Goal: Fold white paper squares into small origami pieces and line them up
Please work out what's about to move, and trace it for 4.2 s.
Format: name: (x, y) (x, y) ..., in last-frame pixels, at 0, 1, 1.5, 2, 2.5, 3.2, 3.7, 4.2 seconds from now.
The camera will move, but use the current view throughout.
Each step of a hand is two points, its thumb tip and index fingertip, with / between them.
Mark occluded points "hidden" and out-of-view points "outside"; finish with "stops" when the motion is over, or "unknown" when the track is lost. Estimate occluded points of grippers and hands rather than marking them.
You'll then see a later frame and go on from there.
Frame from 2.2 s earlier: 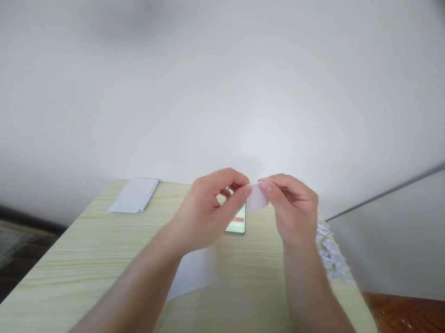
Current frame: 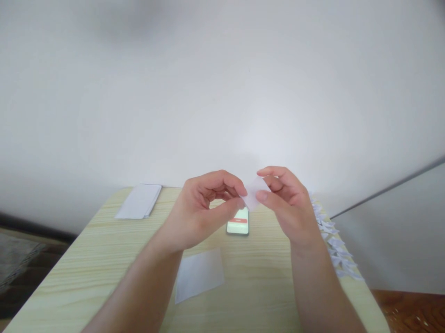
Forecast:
small folded white paper: (255, 193) (243, 197) (248, 204) (252, 200) (254, 198) (255, 197) (251, 201) (250, 202)
left hand: (244, 200)/(245, 198) (240, 191)/(239, 206) (245, 192)/(246, 209) (249, 198)/(247, 206) (250, 199)/(249, 205) (247, 196)/(245, 206) (241, 191)/(244, 204) (239, 190)/(239, 204)
right hand: (258, 194)/(262, 174) (248, 200)/(247, 201) (254, 196)/(255, 198) (257, 194)/(262, 194) (260, 192)/(266, 193) (259, 194)/(269, 192) (257, 197)/(260, 186) (253, 200)/(257, 193)

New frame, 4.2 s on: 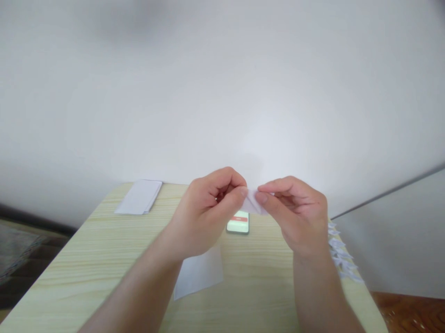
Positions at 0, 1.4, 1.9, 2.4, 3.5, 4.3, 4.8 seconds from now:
small folded white paper: (253, 201) (258, 185) (256, 190) (254, 195) (255, 196) (259, 197) (254, 198)
left hand: (242, 188)/(242, 202) (246, 185)/(247, 199) (242, 193)/(251, 190) (244, 188)/(246, 187) (244, 193)/(244, 191) (249, 195)/(248, 205) (249, 193)/(250, 205)
right hand: (257, 198)/(261, 192) (262, 188)/(262, 198) (265, 182)/(264, 197) (258, 192)/(261, 189) (260, 193)/(265, 191) (257, 193)/(256, 195) (256, 193)/(254, 203)

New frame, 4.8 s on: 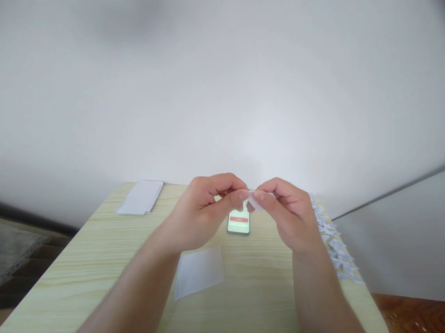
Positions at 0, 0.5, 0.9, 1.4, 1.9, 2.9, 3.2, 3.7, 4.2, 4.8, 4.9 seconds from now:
small folded white paper: (254, 199) (254, 197) (251, 186) (254, 190) (253, 197) (253, 203) (251, 196) (252, 194) (253, 189) (256, 192) (256, 193)
left hand: (249, 194)/(250, 206) (247, 191)/(244, 202) (242, 187)/(239, 193) (248, 191)/(247, 191) (252, 193)/(250, 194) (247, 197)/(241, 204) (247, 194)/(240, 199) (248, 191)/(240, 197) (247, 190)/(241, 195) (244, 203)/(252, 193) (244, 204)/(253, 192)
right hand: (256, 194)/(254, 204) (260, 190)/(251, 196) (258, 191)/(258, 182) (254, 195)/(254, 195) (254, 200)/(254, 198) (253, 191)/(252, 197) (251, 193)/(250, 198) (248, 197)/(249, 197) (253, 195)/(251, 189) (259, 188)/(261, 193) (259, 189)/(262, 194)

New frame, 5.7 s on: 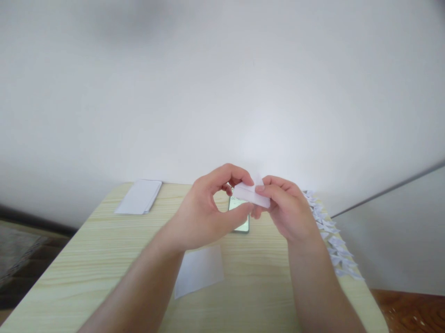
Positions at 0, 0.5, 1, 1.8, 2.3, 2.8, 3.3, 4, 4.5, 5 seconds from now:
left hand: (247, 205)/(253, 190) (246, 202)/(251, 188) (244, 203)/(249, 191) (252, 204)/(253, 201) (249, 201)/(246, 200) (248, 195)/(243, 192) (247, 195)/(243, 193) (244, 190)/(236, 187) (241, 182)/(239, 179) (243, 187)/(243, 190)
right hand: (256, 188)/(258, 196) (254, 187)/(260, 198) (250, 189)/(257, 202) (252, 193)/(254, 196) (256, 192)/(257, 181) (256, 195)/(256, 191) (253, 200)/(253, 198) (255, 192)/(262, 191) (264, 183)/(267, 171) (262, 186)/(267, 168)

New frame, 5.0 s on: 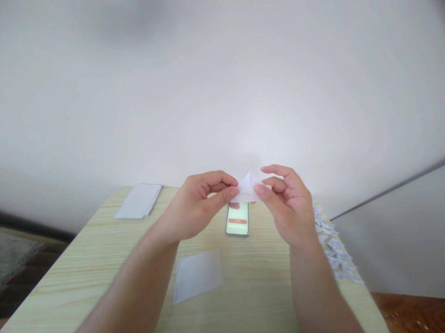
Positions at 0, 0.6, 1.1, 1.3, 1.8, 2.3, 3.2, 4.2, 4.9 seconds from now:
left hand: (240, 190)/(240, 193) (239, 188)/(239, 196) (241, 189)/(243, 197) (242, 189)/(243, 198) (237, 187)/(235, 197) (245, 197)/(239, 204) (245, 194)/(243, 186) (243, 189)/(233, 190) (243, 189)/(232, 190)
right hand: (258, 188)/(263, 171) (255, 189)/(252, 201) (254, 188)/(250, 202) (251, 193)/(250, 201) (262, 184)/(257, 195) (252, 190)/(255, 191) (254, 195)/(255, 194) (256, 192)/(262, 191) (256, 190)/(264, 193)

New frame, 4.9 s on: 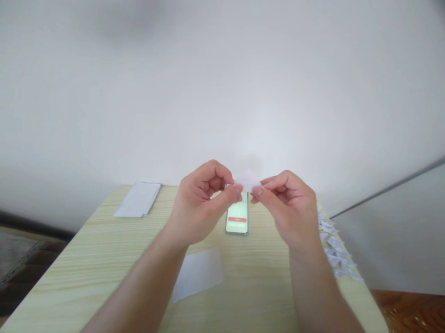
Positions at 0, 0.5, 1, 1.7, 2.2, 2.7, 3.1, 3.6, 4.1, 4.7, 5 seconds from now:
left hand: (243, 188)/(232, 189) (242, 187)/(231, 186) (244, 189)/(233, 188) (241, 189)/(236, 189) (237, 187)/(233, 188) (243, 191)/(239, 186) (243, 188)/(237, 203) stops
right hand: (256, 188)/(264, 192) (257, 187)/(264, 180) (252, 194)/(256, 190) (252, 192)/(257, 190) (254, 200)/(254, 190) (256, 196)/(254, 196) (254, 199)/(257, 190) (252, 193)/(257, 182) (252, 189)/(249, 192) (256, 188)/(249, 203) (255, 188)/(251, 204)

